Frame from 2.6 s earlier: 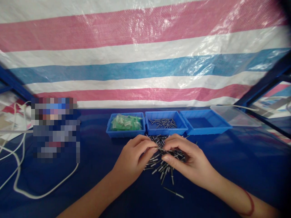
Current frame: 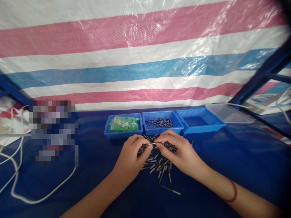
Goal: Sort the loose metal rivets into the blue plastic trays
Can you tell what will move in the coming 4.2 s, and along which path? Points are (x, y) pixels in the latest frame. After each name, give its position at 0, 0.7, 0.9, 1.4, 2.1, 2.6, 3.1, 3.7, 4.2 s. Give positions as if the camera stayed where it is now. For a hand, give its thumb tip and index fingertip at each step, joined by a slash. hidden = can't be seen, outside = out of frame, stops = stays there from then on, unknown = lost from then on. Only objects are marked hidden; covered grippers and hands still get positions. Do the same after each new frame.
left hand: (150, 147)/(152, 148) (144, 152)/(148, 151) (148, 155)/(152, 150) (149, 152)/(151, 148) (151, 148)/(152, 146) (152, 146)/(152, 148) (150, 147)/(155, 145) (150, 146)/(155, 142) (151, 152)/(154, 144)
right hand: (159, 145)/(155, 147) (158, 150)/(158, 154) (157, 149)/(159, 150) (159, 148)/(160, 148) (157, 150)/(157, 153) (156, 150)/(153, 149) (161, 147)/(161, 147) (162, 148)/(158, 146) (171, 137)/(170, 140)

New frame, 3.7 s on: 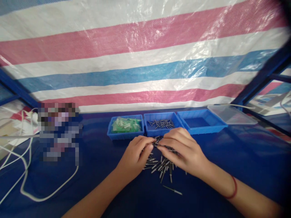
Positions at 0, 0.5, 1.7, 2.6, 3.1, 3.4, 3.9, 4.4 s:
metal rivet: hidden hidden hidden outside outside outside outside (121, 183)
left hand: (151, 146)/(156, 142) (153, 152)/(155, 145) (160, 166)/(161, 152) (156, 141)/(160, 143) (158, 143)/(158, 146) (156, 140)/(157, 141) (148, 134)/(149, 127) (121, 172)/(125, 167)
right hand: (163, 149)/(158, 146) (171, 138)/(171, 141) (170, 154)/(168, 158) (159, 138)/(157, 141) (158, 139)/(159, 142) (159, 137)/(157, 138) (168, 128)/(165, 125) (166, 155)/(166, 161)

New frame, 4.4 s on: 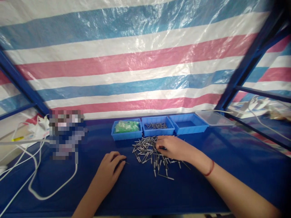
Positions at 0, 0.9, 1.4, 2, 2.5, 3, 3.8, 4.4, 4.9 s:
metal rivet: hidden hidden (156, 135) (152, 138) (155, 127) hidden hidden hidden hidden
left hand: (124, 163)/(127, 160) (141, 158)/(140, 153) (155, 139)/(156, 141) (155, 142)/(153, 143) (149, 137)/(149, 134) (142, 132)/(147, 129) (144, 135)/(149, 134) (151, 138)/(151, 139) (152, 140)/(151, 142)
right hand: (160, 148)/(161, 154) (159, 142)/(156, 146) (158, 136)/(156, 132) (155, 140)/(155, 143) (158, 129)/(156, 131) (153, 147)/(152, 153) (147, 149)/(146, 150) (153, 136)/(149, 136) (152, 135)/(153, 137)

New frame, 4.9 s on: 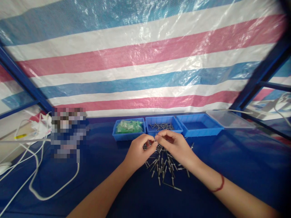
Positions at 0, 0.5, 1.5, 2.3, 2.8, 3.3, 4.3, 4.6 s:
left hand: (156, 143)/(155, 146) (157, 143)/(156, 148) (156, 147)/(159, 144) (161, 150)/(165, 144) (159, 143)/(158, 146) (156, 141)/(154, 143) (156, 142)/(158, 141) (158, 143)/(159, 143)
right hand: (156, 138)/(157, 141) (157, 140)/(156, 143) (175, 146)/(178, 153) (167, 140)/(167, 143) (157, 139)/(159, 142) (160, 138)/(156, 141) (167, 149)/(170, 152) (168, 150)/(168, 151)

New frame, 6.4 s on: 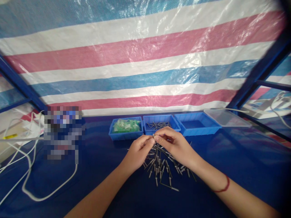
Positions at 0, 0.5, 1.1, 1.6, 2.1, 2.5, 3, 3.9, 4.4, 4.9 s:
metal rivet: hidden hidden hidden hidden hidden hidden hidden (153, 142) (153, 139) (160, 122)
left hand: (155, 139)/(157, 145) (155, 142)/(154, 145) (152, 140)/(152, 138) (155, 144)/(156, 141) (156, 144)/(157, 142) (155, 145)/(157, 143) (155, 144)/(156, 143) (157, 146)/(156, 152) (154, 143)/(152, 145) (146, 134)/(147, 130)
right hand: (156, 138)/(154, 139) (156, 139)/(155, 142) (159, 136)/(155, 136) (171, 127)/(169, 130) (181, 152)/(183, 156) (175, 151)/(177, 155) (171, 149)/(173, 152) (156, 143)/(161, 147) (157, 141)/(155, 144) (164, 127)/(162, 126)

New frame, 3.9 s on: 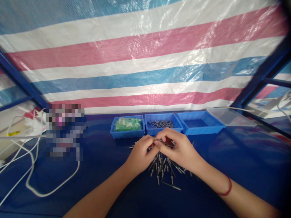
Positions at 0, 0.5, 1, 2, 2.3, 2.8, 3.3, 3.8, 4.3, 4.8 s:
blue tray holding a green plastic bag: (128, 127) (128, 127) (128, 127) (128, 127) (128, 127) (132, 124) (130, 125) (129, 126) (122, 125) (122, 126)
metal rivet: (155, 140) (155, 138) (162, 121) hidden hidden hidden hidden hidden hidden hidden
left hand: (159, 144)/(158, 151) (155, 141)/(153, 143) (147, 132)/(148, 128) (146, 151)/(147, 141) (142, 150)/(142, 150) (132, 130)/(135, 127) (131, 134)/(135, 132) (130, 134)/(133, 133) (125, 132)/(128, 130) (126, 132)/(129, 132)
right hand: (158, 141)/(163, 146) (159, 139)/(157, 143) (165, 125)/(164, 125) (161, 153)/(157, 146) (177, 146)/(175, 150) (180, 126)/(176, 126) (176, 134)/(165, 132) (177, 135)/(165, 133) (136, 147)/(138, 140) (145, 152)/(149, 153)

